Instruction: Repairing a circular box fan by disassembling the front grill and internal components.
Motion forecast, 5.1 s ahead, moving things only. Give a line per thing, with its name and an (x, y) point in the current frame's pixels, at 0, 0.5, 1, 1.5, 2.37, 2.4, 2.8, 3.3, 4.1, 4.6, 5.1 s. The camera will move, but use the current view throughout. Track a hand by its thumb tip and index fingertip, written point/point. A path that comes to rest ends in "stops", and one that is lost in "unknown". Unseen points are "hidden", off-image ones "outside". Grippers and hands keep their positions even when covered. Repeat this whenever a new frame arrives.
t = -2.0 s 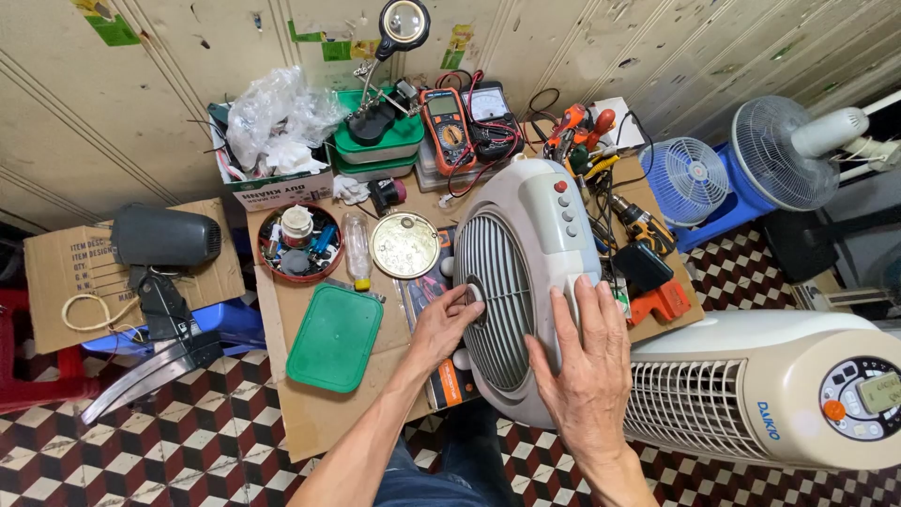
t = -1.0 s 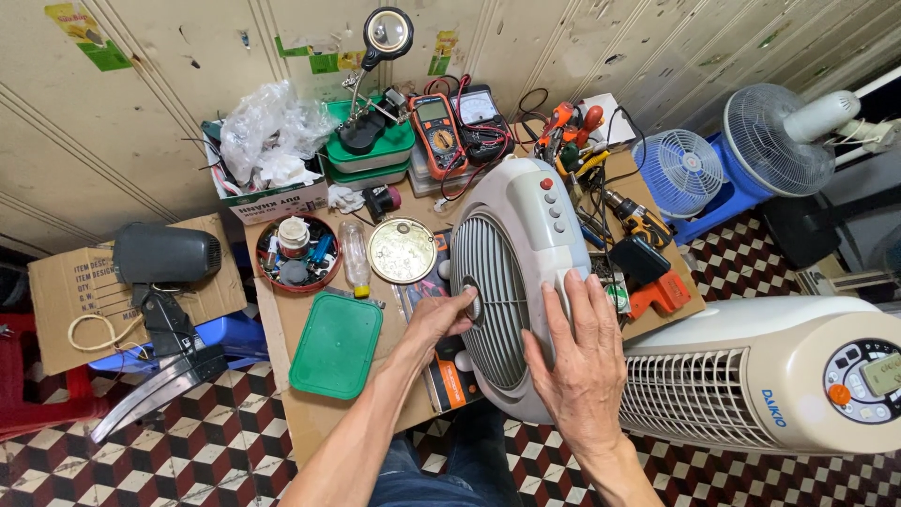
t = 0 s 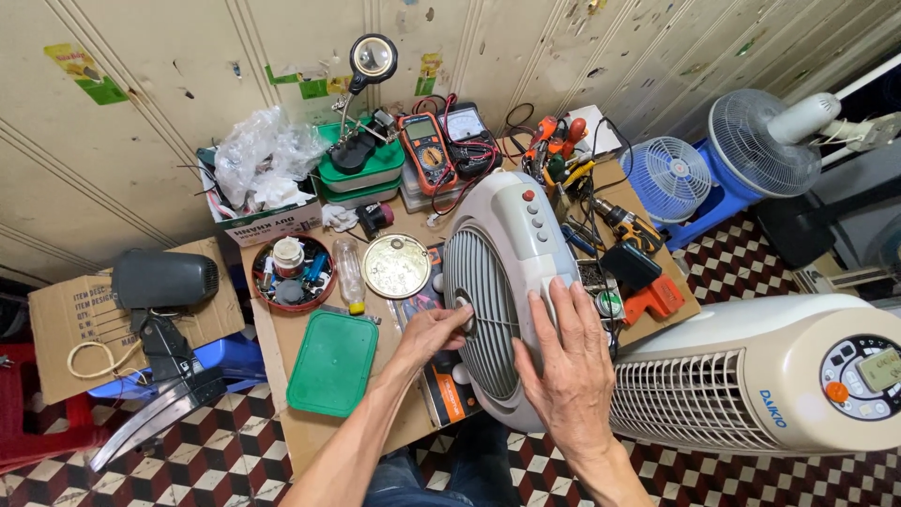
left hand: (468, 308)/(465, 325) (459, 294)/(457, 327) (457, 291)/(456, 328) (435, 309)/(447, 333) (437, 311)/(444, 323) (437, 311)/(445, 322) (456, 305)/(457, 317) (461, 306)/(461, 315) (461, 319)/(446, 295) (452, 311)/(447, 305) (465, 316)/(451, 291)

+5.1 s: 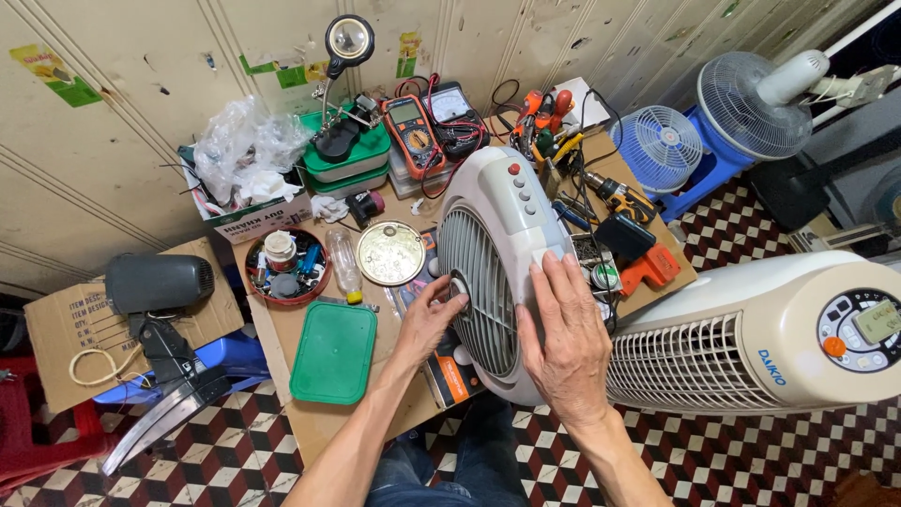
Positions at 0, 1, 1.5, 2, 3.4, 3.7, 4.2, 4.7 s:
grey box fan: (503, 276) (504, 275) (504, 277) (505, 274) (502, 273) (494, 275) (522, 219) (538, 240)
left hand: (463, 299)/(448, 276) (445, 341)/(415, 310) (456, 331)/(439, 310) (455, 325)/(441, 308) (447, 292)/(442, 287) (451, 290)/(449, 291) (433, 290)/(427, 283) (436, 275)/(423, 258)
right hand: (523, 310)/(537, 266) (523, 311)/(537, 265) (524, 311)/(538, 266) (524, 310)/(537, 265) (522, 309)/(535, 265) (521, 310)/(535, 266) (519, 302)/(538, 256) (549, 320)/(568, 271)

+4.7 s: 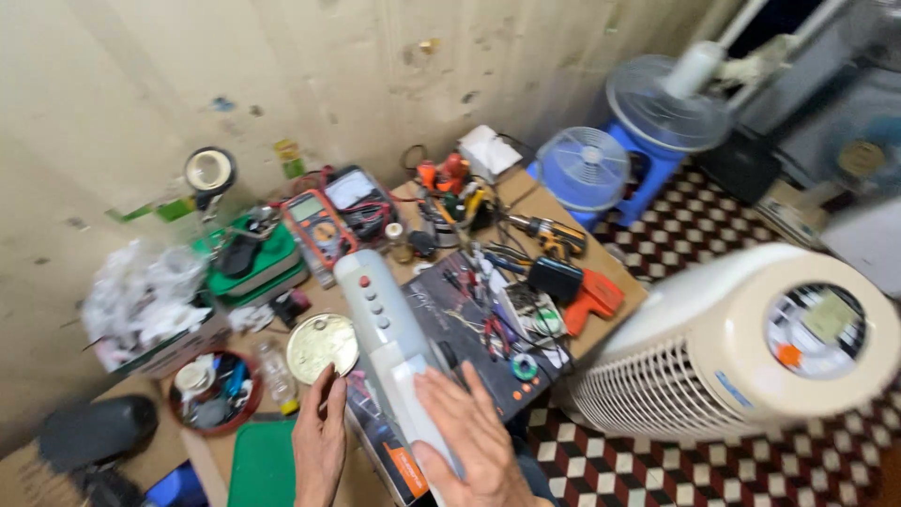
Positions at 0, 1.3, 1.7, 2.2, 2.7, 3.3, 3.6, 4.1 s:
grey box fan: (394, 359) (393, 342) (355, 401) (313, 459) (331, 458) (428, 403) (421, 400) (401, 397)
left hand: (343, 387)/(333, 367) (415, 353)/(328, 317) (339, 427)/(250, 425) (217, 506)/outside outside (305, 377)/(313, 377) (302, 365)/(314, 368) (294, 346)/(301, 358)
right hand: (424, 441)/(427, 388) (526, 321)/(518, 303) (470, 360)/(463, 354) (424, 370)/(418, 390) (453, 365)/(440, 389) (548, 369)/(530, 393) (543, 370)/(520, 391) (521, 381)/(504, 404)

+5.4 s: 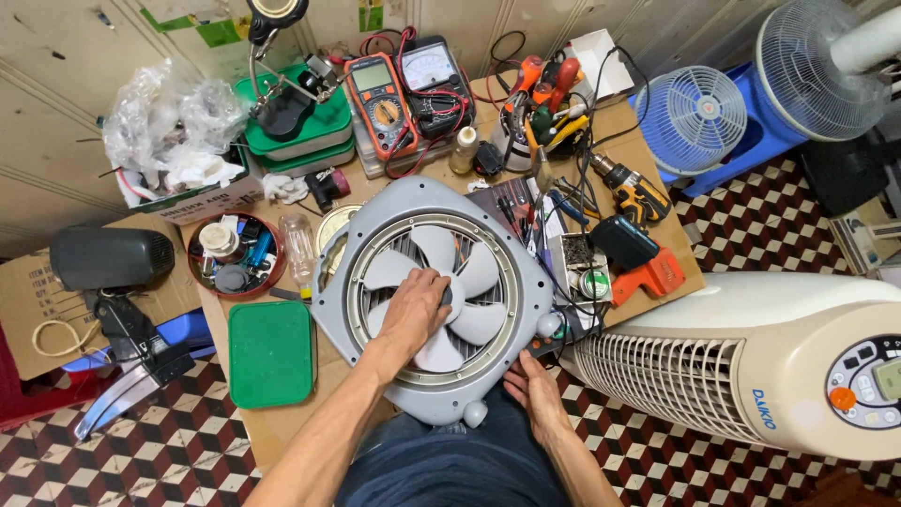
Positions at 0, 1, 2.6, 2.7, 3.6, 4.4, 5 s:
grey box fan: (434, 299) (393, 280) hidden hidden (425, 297) stops
round grey plastic fan grille: (690, 120) (690, 120) (739, 106) (744, 103) (556, 230) (515, 258) (510, 256)
left hand: (447, 310)/(447, 281) (465, 312)/(445, 292) unknown
right hand: (526, 350)/(516, 351) (716, 179)/(689, 187) (768, 134)/(751, 165) (778, 131)/(758, 163) (647, 251)/(630, 254) (594, 260)/(586, 261) (437, 271)/(430, 262)

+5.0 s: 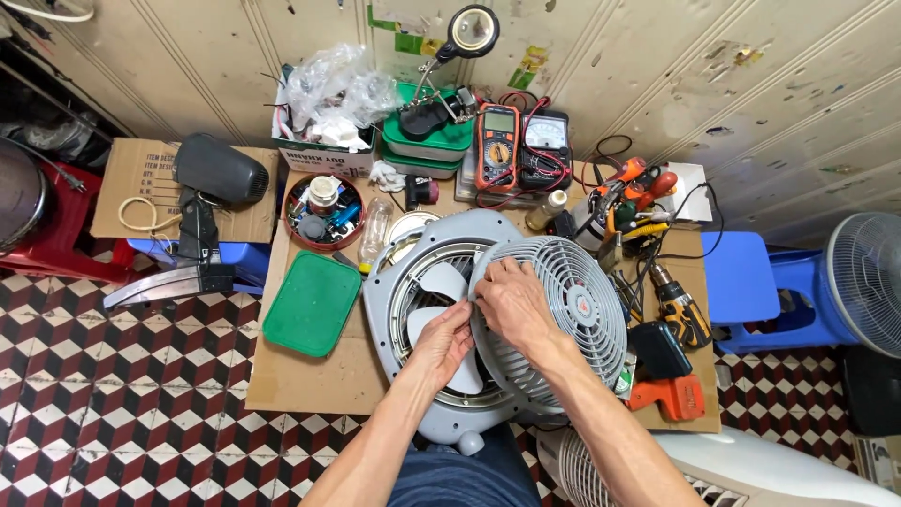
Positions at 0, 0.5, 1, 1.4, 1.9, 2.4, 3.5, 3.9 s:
round grey plastic fan grille: (549, 321) (553, 324) (547, 331) (540, 321) (548, 321) (568, 324) (606, 298) (604, 300)
left hand: (467, 307)/(471, 300) (468, 311)/(475, 300) (466, 305)/(477, 301) (461, 301)/(475, 292) (471, 319)/(479, 311) (495, 382)/(504, 369) (546, 331)/(549, 332) (539, 331)/(543, 333)
right hand: (483, 301)/(480, 292) (483, 298)/(479, 292) (480, 299)/(481, 297) (473, 301)/(472, 296) (494, 278)/(496, 272) (556, 414)/(551, 406) (580, 349)/(586, 328) (570, 352)/(572, 335)

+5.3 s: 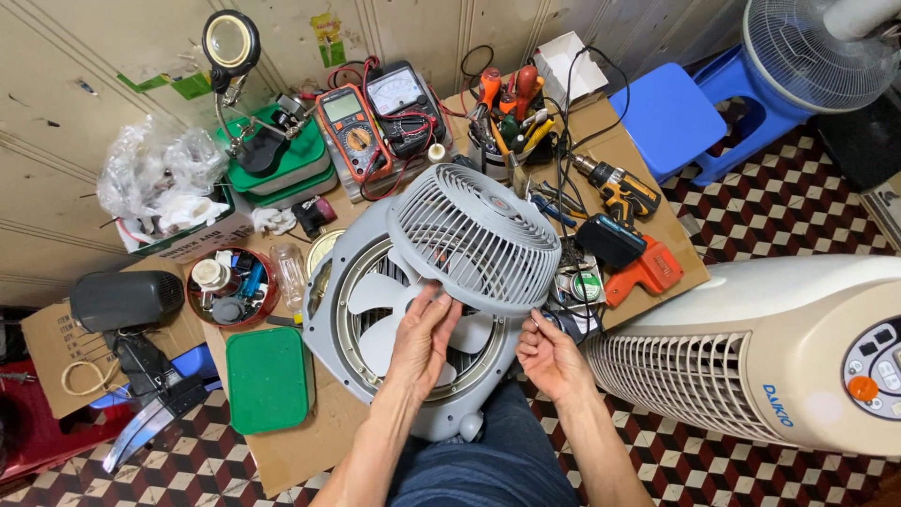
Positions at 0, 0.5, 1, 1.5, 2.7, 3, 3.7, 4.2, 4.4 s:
round grey plastic fan grille: (474, 239) (486, 220) (483, 213) (476, 218) (459, 243) (459, 243) (459, 243) (463, 249) (482, 244)
small metal screw: hidden hidden hidden hidden hidden (326, 355) (204, 403) (204, 403) hidden
left hand: (442, 300)/(439, 283) (466, 278)/(479, 270) (469, 267)/(476, 261) (456, 278)/(466, 274) (400, 334)/(414, 328) (386, 380)/(389, 366) (277, 363)/(272, 357) (425, 323)/(427, 285) (442, 312)/(445, 276)
right hand: (535, 312)/(533, 316) (510, 300)/(512, 286) (496, 281)/(500, 261) (485, 286)/(486, 270) (434, 356)/(433, 346) (370, 356)/(385, 356) (459, 369)/(459, 356) (502, 314)/(488, 306) (516, 291)/(510, 286)

